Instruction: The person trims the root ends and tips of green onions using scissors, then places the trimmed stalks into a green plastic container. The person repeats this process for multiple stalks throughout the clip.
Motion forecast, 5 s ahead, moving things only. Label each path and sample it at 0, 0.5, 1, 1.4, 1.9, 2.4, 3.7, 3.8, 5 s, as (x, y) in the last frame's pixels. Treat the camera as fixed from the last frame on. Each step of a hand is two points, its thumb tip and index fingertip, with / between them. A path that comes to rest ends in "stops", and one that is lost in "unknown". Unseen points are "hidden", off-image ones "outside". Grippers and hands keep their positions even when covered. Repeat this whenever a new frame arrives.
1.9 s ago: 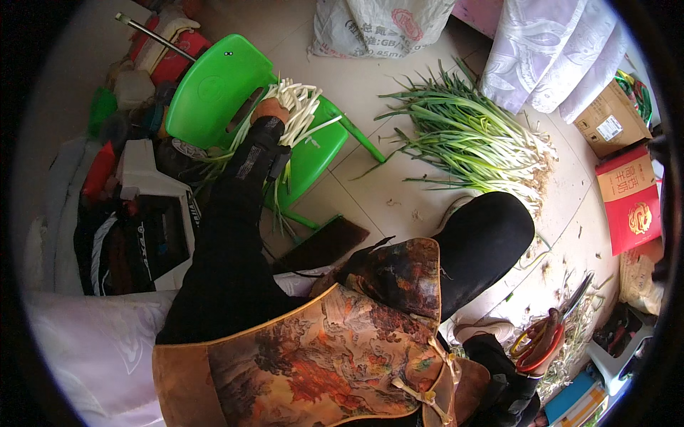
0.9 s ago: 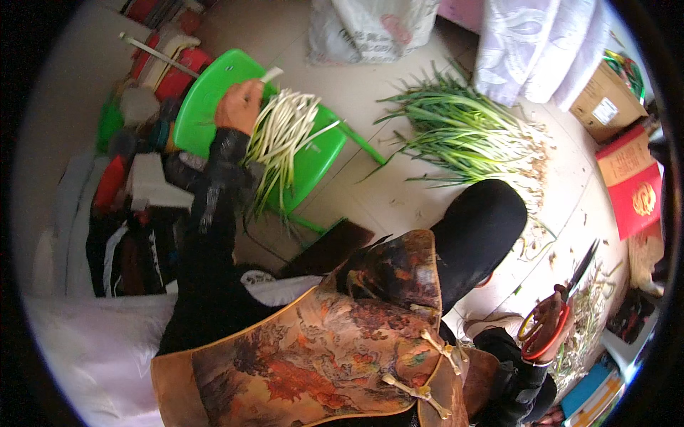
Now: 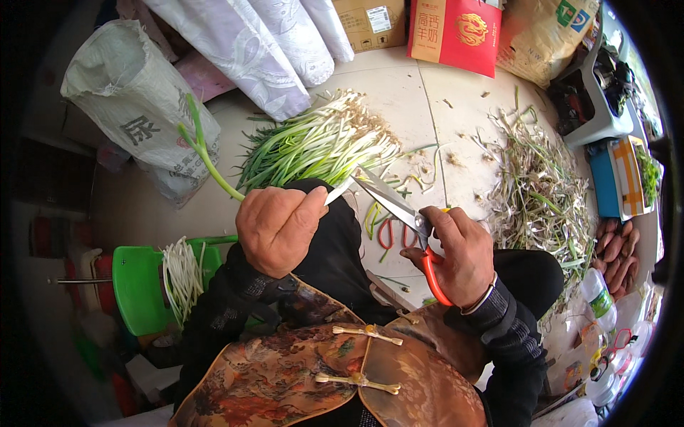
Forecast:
large scissors with red and yellow handles: (420, 227) (422, 228) (421, 232) (420, 234) (439, 226) (445, 203) (459, 203) stops
single peeled green onion: (246, 200) (251, 201) (251, 205) (252, 206) (271, 209) (310, 204) (278, 195) (266, 199) (191, 300)
left hand: (319, 207)/(324, 190) (323, 211)/(335, 194) (324, 214)/(332, 201) (326, 216)/(337, 201) (341, 224)/(353, 211) (376, 241)/(394, 230) (334, 216)/(344, 204) (323, 213)/(329, 200) (200, 287)/(191, 283)
right hand: (412, 252)/(427, 213) (415, 251)/(430, 212) (413, 254)/(427, 221) (409, 257)/(425, 230) (410, 240)/(424, 214) (422, 219)/(423, 199) (439, 220)/(443, 200) (439, 219)/(443, 197) (441, 217)/(438, 198)

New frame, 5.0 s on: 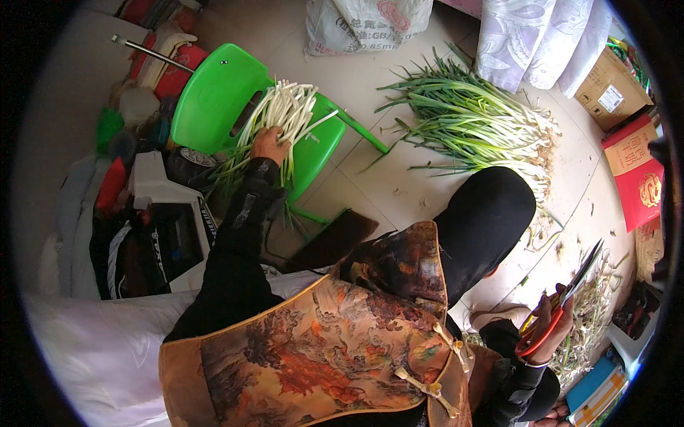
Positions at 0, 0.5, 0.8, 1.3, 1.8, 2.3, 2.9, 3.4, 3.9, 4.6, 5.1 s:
large scissors with red and yellow handles: (559, 303) (556, 305) (579, 310) (595, 333) (581, 346) (580, 335) (580, 311) (614, 326) (595, 325) (582, 318) (575, 319)
small bunch of green onions: hidden hidden hidden hidden hidden (500, 129) (530, 109) (641, 244) (591, 235) (588, 245) (584, 243)
left hand: (283, 140)/(277, 129) (285, 135)/(281, 130) (364, 110)/(365, 102) (506, 133)/(512, 123) (501, 149)/(505, 134) (501, 150)/(507, 139) (556, 128)/(554, 101) unknown
right hand: (545, 299)/(556, 285) (543, 301)/(555, 287) (564, 308)/(572, 298) (583, 330)/(589, 321) (570, 342)/(578, 335) (568, 332)/(578, 323) (568, 313)/(584, 306) (609, 315)/(612, 306) (592, 314)/(592, 308) (571, 316)/(579, 315) (565, 318)/(569, 314)

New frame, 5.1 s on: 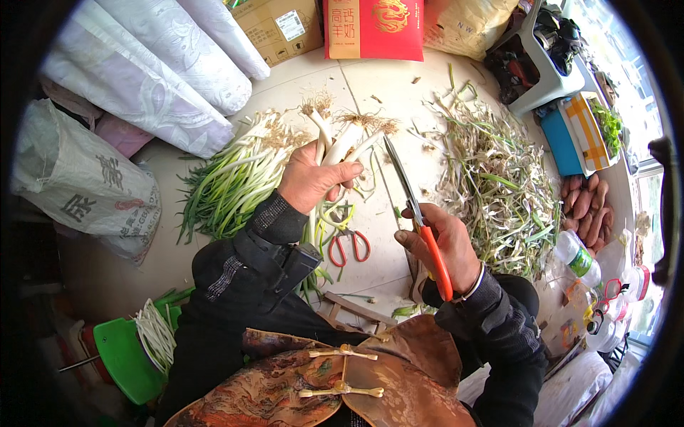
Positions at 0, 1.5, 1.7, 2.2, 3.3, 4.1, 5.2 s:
large scissors with red and yellow handles: (418, 218) (437, 230) (435, 234) (442, 242) (441, 237) (457, 223) (460, 233)
small bunch of green onions: (323, 187) (338, 188) (346, 193) (354, 203) (355, 200) (370, 194) (370, 202)
left hand: (357, 167)/(352, 160) (373, 173)/(366, 166) (385, 187)/(380, 180) (392, 206)/(388, 199) (394, 202)/(387, 198) (401, 187)/(389, 173) (407, 210)/(395, 201)
right hand: (401, 238)/(409, 221) (421, 248)/(438, 227) (416, 254)/(428, 230) (421, 259)/(428, 237) (426, 258)/(442, 229) (460, 234)/(470, 209) (451, 251)/(465, 222)

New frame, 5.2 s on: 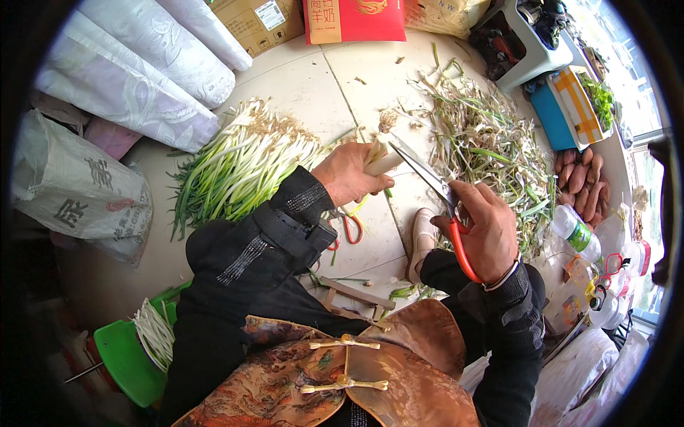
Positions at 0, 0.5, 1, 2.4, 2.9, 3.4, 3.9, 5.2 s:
large scissors with red and yellow handles: (449, 202) (446, 197) (452, 202) (433, 175) (461, 169) (490, 157) (465, 167) (410, 146)
small bunch of green onions: (354, 177) (357, 185) (359, 181) (332, 189) (327, 191) (352, 188) (366, 194) (371, 223)
left hand: (393, 183)/(380, 174) (390, 195)/(378, 187) (392, 192)/(383, 178) (382, 178)/(381, 172) (379, 178)/(377, 173) (384, 188)/(380, 172) (396, 225)/(400, 189) (413, 231)/(420, 209)
right hand: (442, 221)/(453, 190) (447, 218)/(459, 187) (457, 222)/(466, 194) (431, 186)/(437, 159) (440, 182)/(445, 154) (475, 170)/(480, 143) (437, 186)/(440, 159) (399, 176)/(415, 133)

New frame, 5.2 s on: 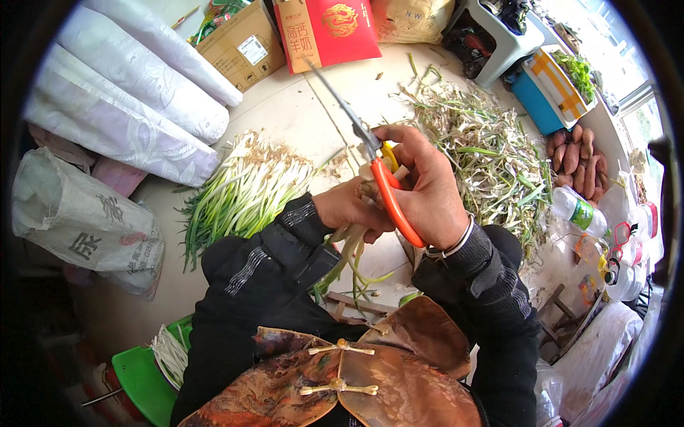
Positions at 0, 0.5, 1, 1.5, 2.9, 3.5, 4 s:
large scissors with red and yellow handles: (373, 151) (448, 143) (434, 179) (423, 191) (418, 159) (436, 153) (445, 146)
small bunch of green onions: (354, 226) (343, 190) (329, 182) (323, 183) (359, 206) (354, 206) (354, 197)
left hand: (393, 228)/(398, 208) (374, 184)/(369, 177) (354, 166)/(357, 168) (354, 161)/(344, 161) (395, 196)/(393, 197) (388, 207)/(381, 206) (385, 185)/(389, 164)
right hand: (367, 178)/(376, 139) (427, 168)/(449, 133) (432, 209)/(444, 169) (423, 223)/(432, 181) (397, 184)/(406, 149) (412, 177)/(425, 133) (423, 169)/(430, 133)

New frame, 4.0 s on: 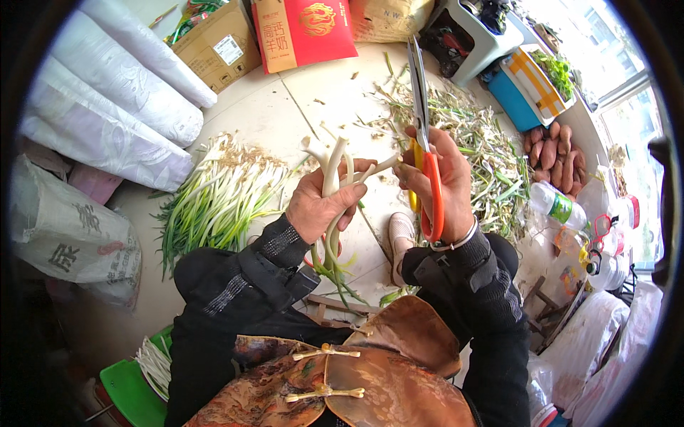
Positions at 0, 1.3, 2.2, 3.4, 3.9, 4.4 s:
large scissors with red and yellow handles: (424, 146) (397, 179) (410, 172) (393, 195) (399, 204) (426, 194)
small bunch of green onions: (331, 200) (305, 180) (303, 179) (299, 174) stops
left hand: (364, 186)/(366, 165) (331, 157)/(332, 136) (329, 156)/(328, 132) (332, 163)/(322, 150) (337, 166)/(329, 151) (338, 164)/(327, 145)
right hand: (401, 170)/(409, 133) (380, 202)/(400, 167) (384, 185)/(404, 167) (381, 226)/(393, 186) (390, 234)/(401, 194) (397, 218)/(414, 187)

